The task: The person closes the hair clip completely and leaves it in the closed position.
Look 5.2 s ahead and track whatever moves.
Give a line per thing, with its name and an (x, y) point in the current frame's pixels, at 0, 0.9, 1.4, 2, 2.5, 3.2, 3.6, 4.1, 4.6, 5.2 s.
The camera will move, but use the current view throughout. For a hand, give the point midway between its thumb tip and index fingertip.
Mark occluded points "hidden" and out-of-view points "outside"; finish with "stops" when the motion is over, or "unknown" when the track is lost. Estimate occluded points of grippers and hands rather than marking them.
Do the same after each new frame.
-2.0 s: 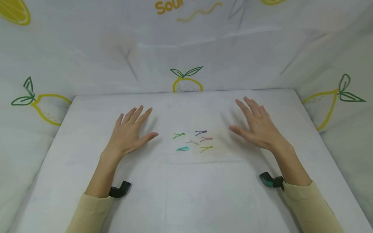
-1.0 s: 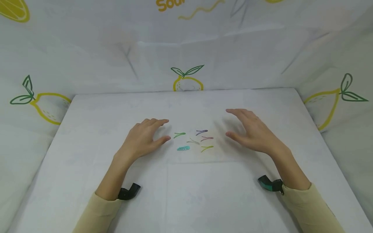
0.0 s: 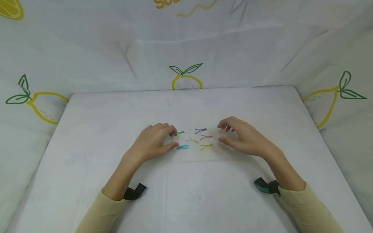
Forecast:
left hand: (181, 141) (190, 145) (194, 146) (199, 147) (203, 151) (206, 150) (206, 150) (207, 150) (208, 148) (206, 145)
right hand: (224, 134) (217, 141) (215, 143) (214, 143) (214, 144) (213, 147) (212, 147) (214, 148) (215, 146) (215, 144)

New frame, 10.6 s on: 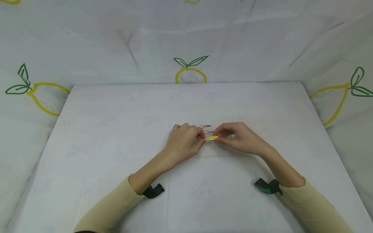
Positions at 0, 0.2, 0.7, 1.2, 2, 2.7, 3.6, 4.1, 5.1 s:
left hand: (208, 141) (208, 142) (207, 143) (207, 142) (209, 145) (210, 144) (208, 143) (207, 142) (202, 135)
right hand: (221, 140) (221, 141) (220, 142) (219, 142) (219, 143) (219, 142) (219, 143) (217, 142) (210, 139)

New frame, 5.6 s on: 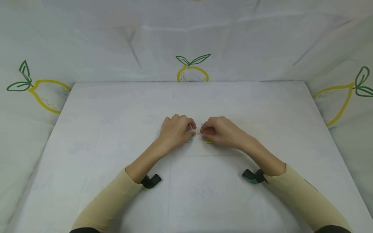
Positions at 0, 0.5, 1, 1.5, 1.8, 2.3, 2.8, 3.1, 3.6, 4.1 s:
right hand: (208, 136) (205, 136) (205, 137) (206, 136) (206, 134) (207, 131) (208, 129) stops

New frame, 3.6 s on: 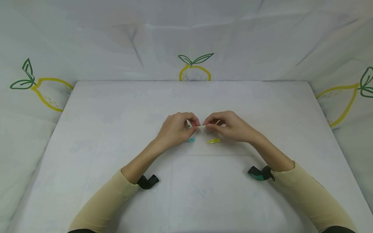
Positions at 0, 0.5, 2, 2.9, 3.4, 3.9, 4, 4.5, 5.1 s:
white hair clip: (201, 127) (201, 128) (203, 126) (202, 128) (201, 131) (200, 135) (200, 135) (199, 137) (199, 140)
left hand: (201, 128) (203, 129) (202, 129) (202, 131) (200, 135) (199, 138) (199, 139) (198, 141) (197, 144)
right hand: (211, 128) (210, 128) (211, 127) (212, 129) (211, 132) (209, 137) (209, 138) (209, 140) (208, 143)

